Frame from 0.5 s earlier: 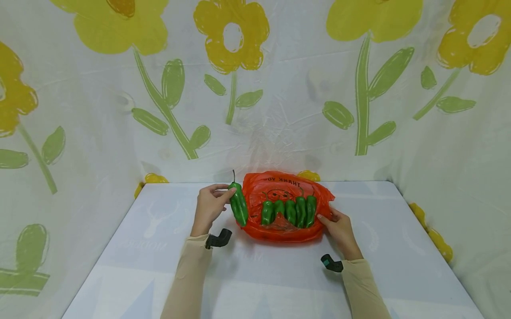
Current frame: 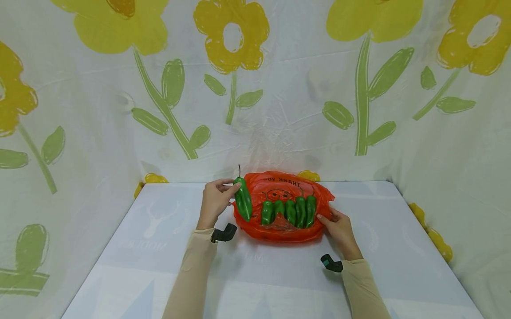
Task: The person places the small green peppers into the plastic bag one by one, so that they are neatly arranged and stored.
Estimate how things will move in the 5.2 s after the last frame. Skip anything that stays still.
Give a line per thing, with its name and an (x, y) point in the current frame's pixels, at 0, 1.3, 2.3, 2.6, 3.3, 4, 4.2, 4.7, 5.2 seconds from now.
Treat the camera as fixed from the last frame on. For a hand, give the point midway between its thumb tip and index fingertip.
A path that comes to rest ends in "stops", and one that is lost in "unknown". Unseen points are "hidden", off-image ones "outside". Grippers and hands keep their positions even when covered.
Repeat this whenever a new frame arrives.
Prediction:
small green pepper: (244, 199) (257, 203) (258, 207) (258, 209) (257, 211) stops
left hand: (236, 183) (254, 186) (256, 192) (257, 195) (255, 199) (255, 202) stops

